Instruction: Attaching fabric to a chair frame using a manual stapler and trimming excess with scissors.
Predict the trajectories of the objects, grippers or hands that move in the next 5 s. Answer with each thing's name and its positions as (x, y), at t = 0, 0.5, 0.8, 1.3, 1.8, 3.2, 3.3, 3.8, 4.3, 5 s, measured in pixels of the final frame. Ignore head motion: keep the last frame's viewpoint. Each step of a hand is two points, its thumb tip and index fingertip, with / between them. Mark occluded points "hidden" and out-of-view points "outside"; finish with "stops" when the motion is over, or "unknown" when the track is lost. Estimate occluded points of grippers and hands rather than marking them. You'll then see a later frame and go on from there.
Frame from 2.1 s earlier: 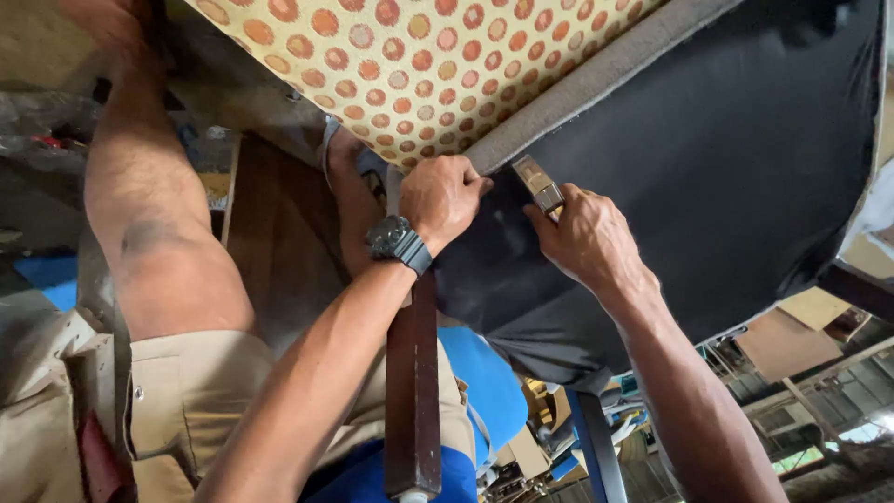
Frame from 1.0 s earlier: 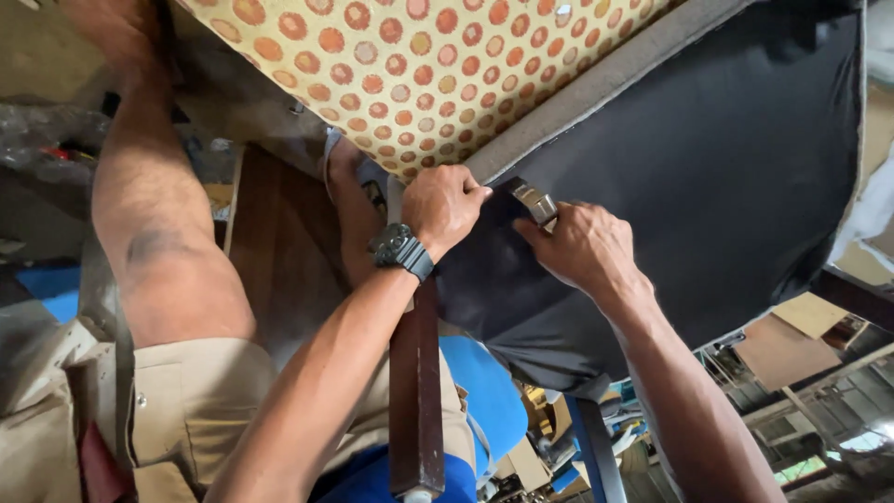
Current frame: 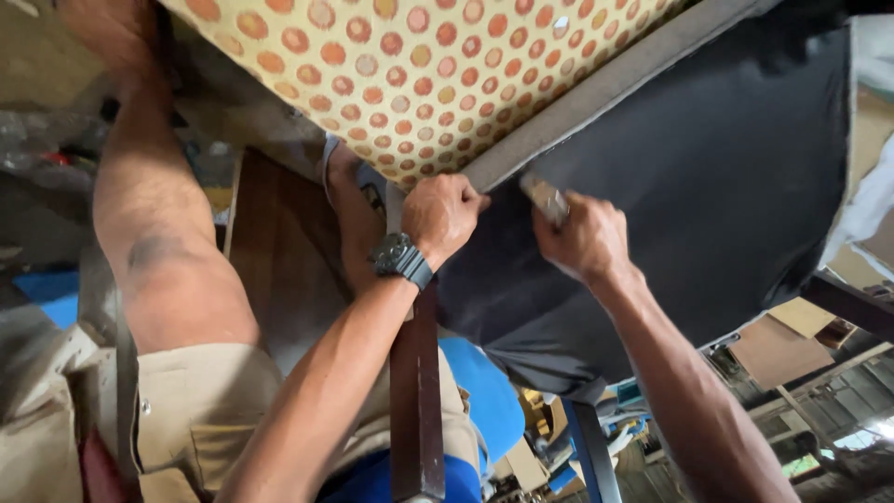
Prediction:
metal manual staple gun: (548, 201) (560, 207) (565, 243) (517, 272) (512, 270) (502, 263) (497, 262) (472, 244) (469, 241) (484, 243)
black lining fabric: (670, 193) (669, 206) (658, 202) (646, 210) (639, 211) (638, 221) (638, 219) (637, 213) (638, 211) (652, 207)
left hand: (483, 195)/(475, 208) (467, 244)/(453, 238) (465, 239)/(446, 238) (459, 244)/(441, 237) (452, 227)/(443, 240) (445, 226)/(428, 259) (444, 227)/(428, 258) (434, 226)/(431, 235) stops
right hand: (537, 216)/(564, 223) (540, 223)/(576, 243) (538, 259)/(568, 286) (498, 292)/(523, 299) (493, 294)/(522, 301) (488, 287)/(511, 293) (481, 287)/(511, 290) (461, 269)/(490, 271) (458, 263)/(487, 270) (470, 265)/(502, 268)

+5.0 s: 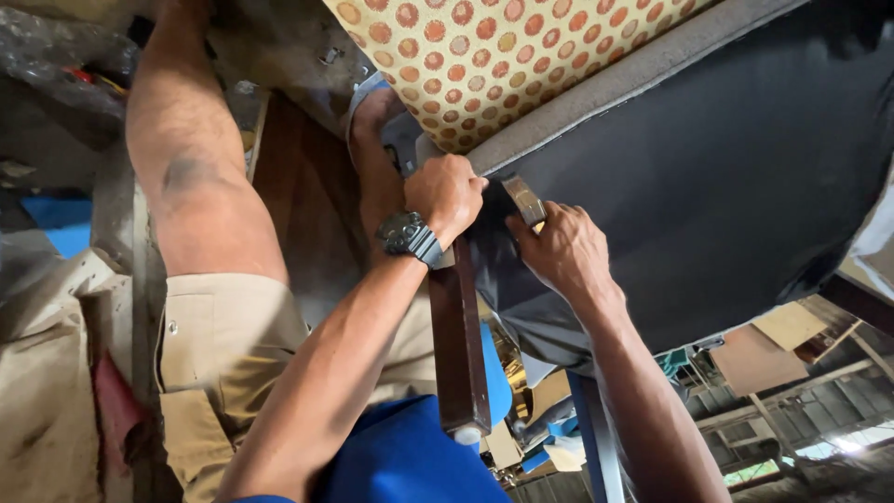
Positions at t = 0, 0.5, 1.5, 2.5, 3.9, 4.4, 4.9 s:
metal manual staple gun: (525, 203) (530, 190) (549, 187) (522, 334) outside (459, 442) (448, 445)
black lining fabric: (691, 184) (691, 178) (691, 177) (696, 218) (705, 311) stops
left hand: (483, 181)/(472, 188) (481, 183)/(474, 189) (484, 181)/(476, 188) (484, 192)/(464, 196) (337, 259)/(278, 258) (196, 408)/(192, 376) (158, 488)/(148, 495)
right hand: (510, 222)/(539, 230) (516, 211)/(541, 220) (539, 209)/(564, 217) (518, 357)/(517, 348) outside (465, 441)/(441, 443) (447, 442)/(419, 459)

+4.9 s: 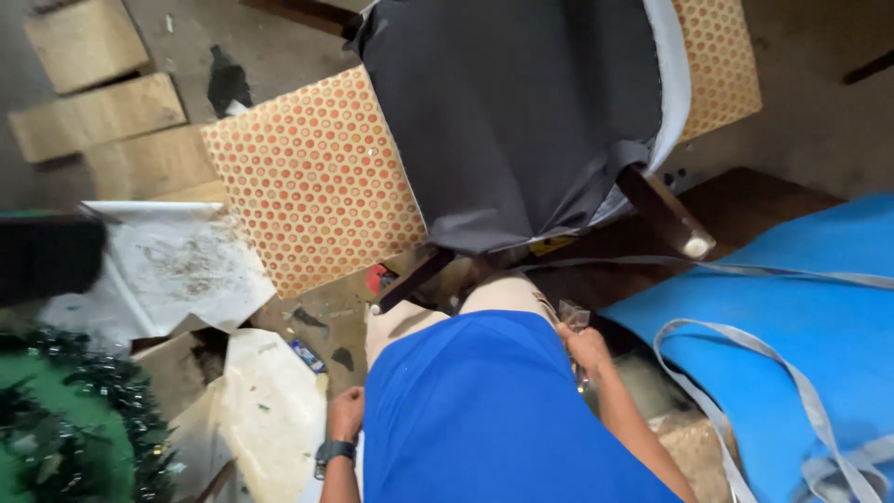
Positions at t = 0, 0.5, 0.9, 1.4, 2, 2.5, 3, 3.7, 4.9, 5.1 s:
metal manual staple gun: (574, 327) (589, 332) (676, 248) (729, 131) (730, 85) (833, 63) (700, 117) (534, 184) (501, 205) (502, 208)
black lining fabric: (510, 112) (510, 112) (510, 112) (480, 109) (491, 92) (494, 94) (492, 97) (487, 96) (485, 92) (486, 89)
left hand: (365, 393)/(372, 400) (361, 370)/(369, 391) (463, 325)/(462, 326) (469, 266)/(485, 273) (470, 226)/(474, 246) (471, 237)/(479, 250) (496, 232)/(500, 255) (497, 238)/(501, 243) (491, 226)/(499, 246) (491, 229)/(499, 239)
right hand: (556, 325)/(565, 352) (575, 326)/(592, 347) (663, 236)/(663, 241) (725, 147)/(725, 148) (717, 83)/(742, 92) (868, 78)/(863, 80) (867, 76)/outside (541, 197)/(544, 164) (505, 208)/(499, 189) (505, 211)/(499, 192)

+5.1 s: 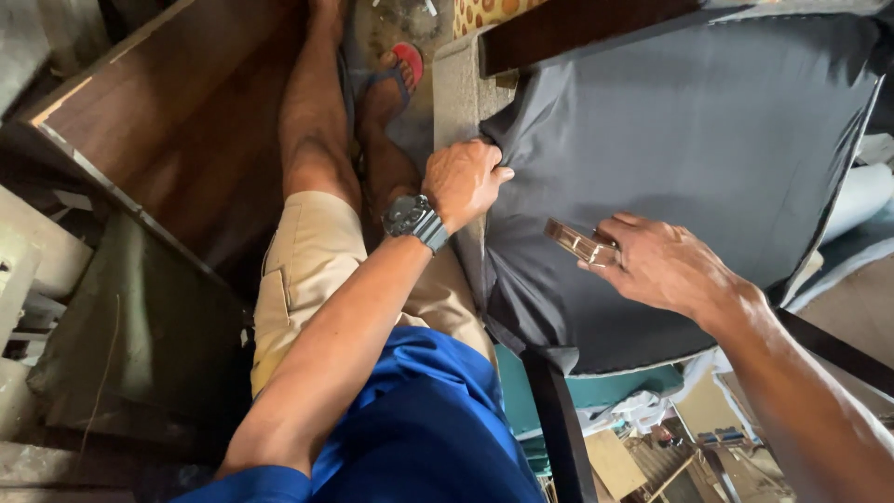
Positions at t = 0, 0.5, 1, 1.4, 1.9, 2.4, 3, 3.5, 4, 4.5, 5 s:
metal manual staple gun: (581, 245) (557, 230) (524, 204) (514, 198) (506, 201) (515, 205) (507, 195) (518, 201) (511, 198) (509, 200) (516, 211)
black lining fabric: (670, 189) (660, 180) (659, 163) (655, 163) (647, 164) (663, 165) (652, 161) (657, 159) (650, 160) (645, 160) (650, 177)
left hand: (512, 171)/(486, 178) (503, 176)/(471, 178) (495, 172)/(481, 171) stops
right hand: (586, 260)/(609, 248) (584, 238)/(585, 227) (554, 217)/(559, 196) (544, 215)/(547, 186) (529, 214)/(542, 190) (524, 217)/(546, 197) (526, 201)/(545, 195) (533, 202)/(553, 196) (538, 207)/(547, 191) (531, 209)/(543, 193) (536, 241)/(544, 204)

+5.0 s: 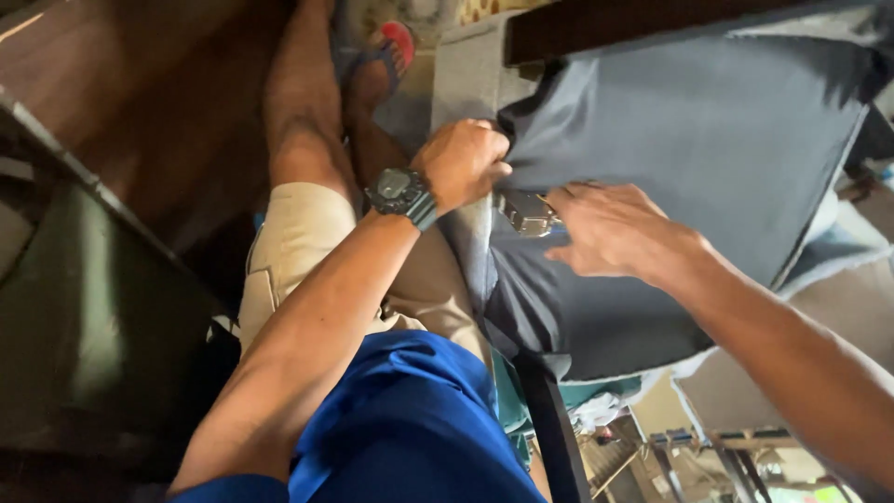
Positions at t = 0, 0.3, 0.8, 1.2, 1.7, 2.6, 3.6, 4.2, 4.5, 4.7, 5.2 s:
metal manual staple gun: (528, 214) (527, 212) (524, 202) (524, 196) (532, 212) (519, 218) (527, 216) (517, 236) (512, 234) (514, 236) (521, 254)
left hand: (509, 167)/(491, 167) (506, 166)/(494, 166) (504, 165)/(494, 166) (503, 165)/(490, 168) (507, 166)/(495, 165) (483, 209)/(476, 194) (482, 222)/(475, 211) (484, 224)/(475, 212) (483, 224)/(475, 213) (483, 224)/(475, 213) (466, 204)/(471, 201)
right hand: (549, 247)/(557, 209) (543, 223)/(564, 207) (555, 222)/(558, 195) (557, 216)/(561, 189) (546, 213)/(566, 211) (551, 236)/(555, 210) (544, 222)/(561, 216) (544, 248)/(548, 228) (544, 250)/(553, 231) (540, 253)/(554, 232) (540, 268)/(550, 249)

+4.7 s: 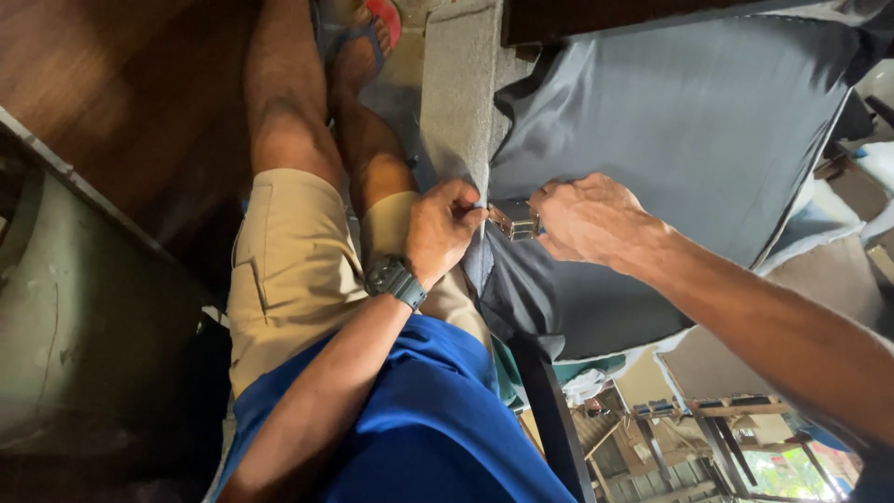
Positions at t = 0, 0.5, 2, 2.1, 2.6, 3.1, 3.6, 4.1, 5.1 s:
metal manual staple gun: (515, 221) (523, 239) (544, 152) (539, 144) (532, 131) (531, 128) (529, 186) (544, 156) (528, 154)
black lining fabric: (664, 175) (678, 177) (686, 177) (674, 186) (658, 191) (657, 189) (679, 174) (660, 194) (681, 176)
left hand: (484, 209)/(476, 198) (469, 190)/(473, 186) (524, 106)/(488, 101) (522, 107)/(489, 99) (519, 100)/(493, 95) (517, 100)/(493, 100) (531, 88)/(516, 87) (496, 126)/(480, 122) (476, 145)/(480, 143)
right hand: (542, 237)/(555, 216) (542, 252)/(552, 234) (573, 168)/(577, 147) (569, 162)/(577, 135) (563, 147)/(577, 122) (551, 135)/(576, 135) (549, 204)/(562, 179) (573, 173)/(580, 148) (552, 159)/(574, 154)

